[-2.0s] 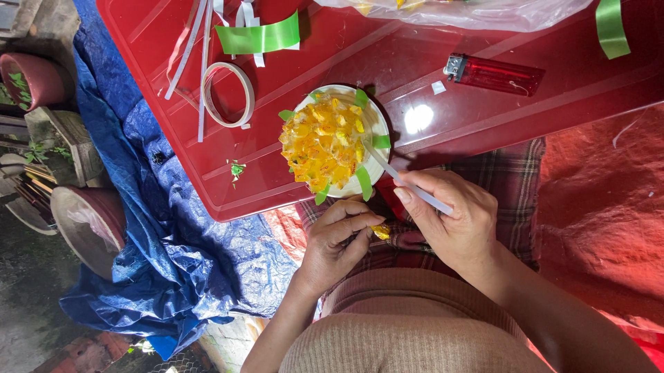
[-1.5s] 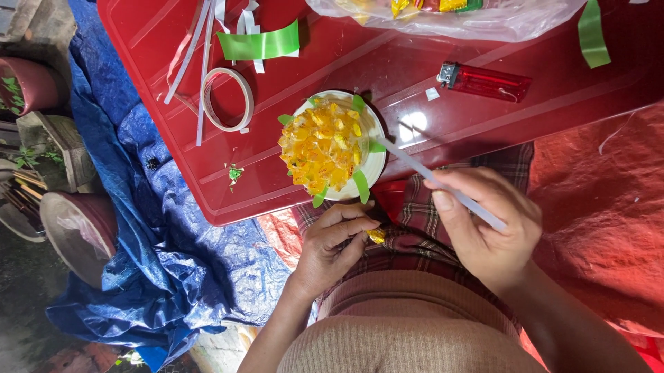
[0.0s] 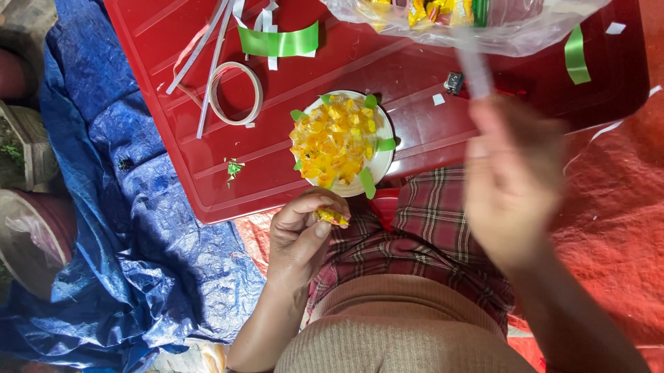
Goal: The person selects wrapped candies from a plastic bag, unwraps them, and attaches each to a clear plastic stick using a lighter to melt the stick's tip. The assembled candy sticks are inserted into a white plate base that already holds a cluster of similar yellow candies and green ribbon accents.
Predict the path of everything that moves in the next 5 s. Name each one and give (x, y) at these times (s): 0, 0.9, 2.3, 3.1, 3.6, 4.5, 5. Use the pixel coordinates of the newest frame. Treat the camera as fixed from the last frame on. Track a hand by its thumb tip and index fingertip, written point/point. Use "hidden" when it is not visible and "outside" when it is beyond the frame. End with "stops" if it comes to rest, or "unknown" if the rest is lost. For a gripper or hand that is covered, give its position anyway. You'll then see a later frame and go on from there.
translucent glue stick: (473, 66) (423, 113) stops
yellow wrapped candy: (332, 217) (408, 201) (370, 156) (373, 158) (372, 159) (374, 165) (383, 165)
left hand: (330, 224)/(330, 202) (396, 210)/(389, 201) (293, 184)/(283, 157) stops
right hand: (496, 131)/(493, 105) (399, 209)/(400, 183) (389, 151)/(392, 146) (387, 151)/(387, 144) (388, 148)/(386, 142) (389, 163)/(387, 150) (388, 171)/(391, 147)

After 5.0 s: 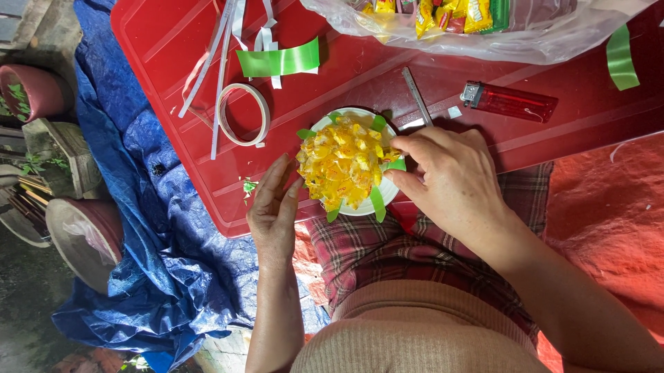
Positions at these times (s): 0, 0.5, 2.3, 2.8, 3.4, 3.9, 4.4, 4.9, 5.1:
translucent glue stick: (423, 110) (423, 110) (423, 110) (423, 110) (423, 110) (409, 151) (340, 56) outside (56, 344)
red lighter: (509, 102) (509, 102) hidden hidden (662, 228) outside (603, 216) (453, 213) (392, 256)

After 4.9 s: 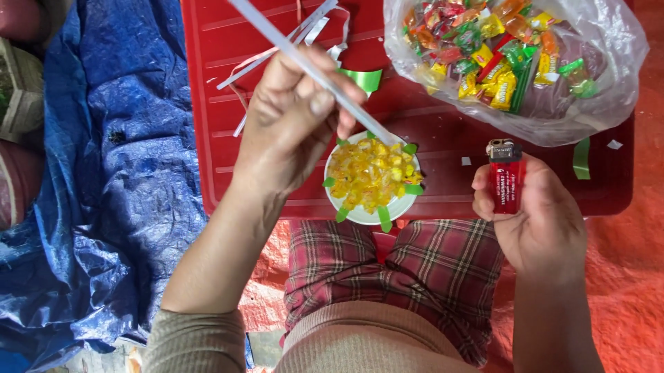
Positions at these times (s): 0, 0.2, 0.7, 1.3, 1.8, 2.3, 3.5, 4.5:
translucent glue stick: (309, 68) (311, 142) (271, 204) (294, 210) (301, 216) (301, 215) (391, 190) (437, 225)
red lighter: (505, 177) (469, 189) (393, 221) (379, 230) (383, 227) (392, 220) (479, 176) (479, 176)
left hand: (337, 97)/(337, 79) (317, 163)/(316, 161) (280, 227)/(276, 211) (300, 223)/(299, 213) (312, 224)/(309, 214) (315, 225)/(311, 217) (414, 185)/(418, 176) (411, 170)/(413, 180)
right hand: (525, 175)/(491, 167) (458, 212)/(450, 176) (393, 211)/(365, 230) (365, 215)/(369, 247) (375, 215)/(368, 240) (397, 204)/(376, 222) (455, 182)/(472, 152) (452, 220)/(451, 208)

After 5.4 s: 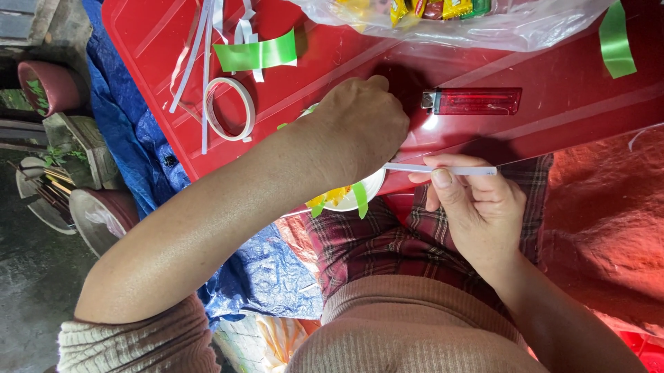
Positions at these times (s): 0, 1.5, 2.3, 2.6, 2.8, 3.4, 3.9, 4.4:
translucent glue stick: (440, 169) (439, 190) (433, 208) (508, 221) (567, 171) (506, 162) (457, 155) (442, 145)
white plate with yellow candy cluster and green ribbons: (340, 181) (340, 181) (340, 181) (340, 181) (340, 181) (359, 162) stops
left hand: (382, 142)/(376, 145) (385, 142)/(379, 148) (390, 148)/(376, 148) (384, 139)/(377, 150) (371, 148)/(371, 154) (370, 178)/(382, 147) (366, 174)/(375, 152) (365, 191)/(412, 112)
right hand: (441, 172)/(432, 162) (431, 196)/(435, 179) (424, 215)/(430, 197) (526, 213)/(517, 211) (650, 208)/(625, 193) outside/(606, 204) (394, 183)/(420, 189) (387, 171)/(411, 180)

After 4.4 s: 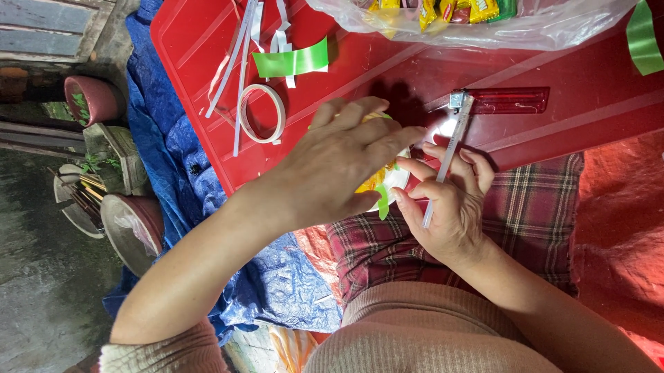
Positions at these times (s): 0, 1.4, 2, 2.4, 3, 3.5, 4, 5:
translucent glue stick: (448, 161) (438, 129) (443, 133) (448, 134) (438, 137) (434, 142) (437, 139) (452, 110)
white plate with yellow candy cluster and green ribbons: (373, 174) (355, 149) (354, 149) (355, 150) (355, 153) (354, 156) (355, 159) (365, 154)
left hand: (376, 203)/(419, 131) (342, 199)/(307, 135) (341, 199)/(303, 136) (340, 199)/(301, 135) (343, 200)/(306, 140) (348, 201)/(307, 142) (355, 205)/(299, 147) (351, 214)/(300, 160)
right hand: (397, 185)/(419, 193) (386, 157)/(406, 164) (387, 161)/(408, 168) (392, 160)/(415, 167) (386, 165)/(406, 174) (382, 170)/(402, 180) (385, 168)/(403, 178) (422, 147)/(447, 141)

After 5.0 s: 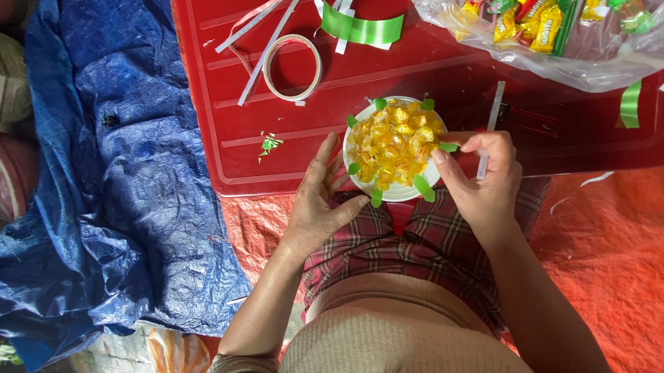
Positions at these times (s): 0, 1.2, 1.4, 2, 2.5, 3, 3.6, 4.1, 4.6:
translucent glue stick: (491, 130) (498, 130) (502, 130) (498, 139) (495, 141) (498, 144) (498, 147) (503, 151) (528, 192)
white plate with yellow candy cluster and green ribbons: (395, 148) (399, 151) (401, 152) (399, 155) (398, 155) (406, 152) (409, 154) (414, 160) (433, 158)
left hand: (369, 202)/(332, 135) (367, 201)/(334, 136) (367, 200)/(332, 136) (369, 200)/(336, 136) (366, 199)/(333, 137) (436, 197)/(436, 152) (453, 183)/(457, 146) (450, 176)/(451, 145) (456, 185)/(463, 144)
right hand: (452, 154)/(478, 154) (448, 154)/(469, 150) (450, 155)/(472, 151) (457, 155)/(473, 154) (456, 157)/(473, 155) (452, 158)/(470, 156) (465, 162)/(470, 167) (475, 167)/(475, 173) (492, 207)/(493, 226)

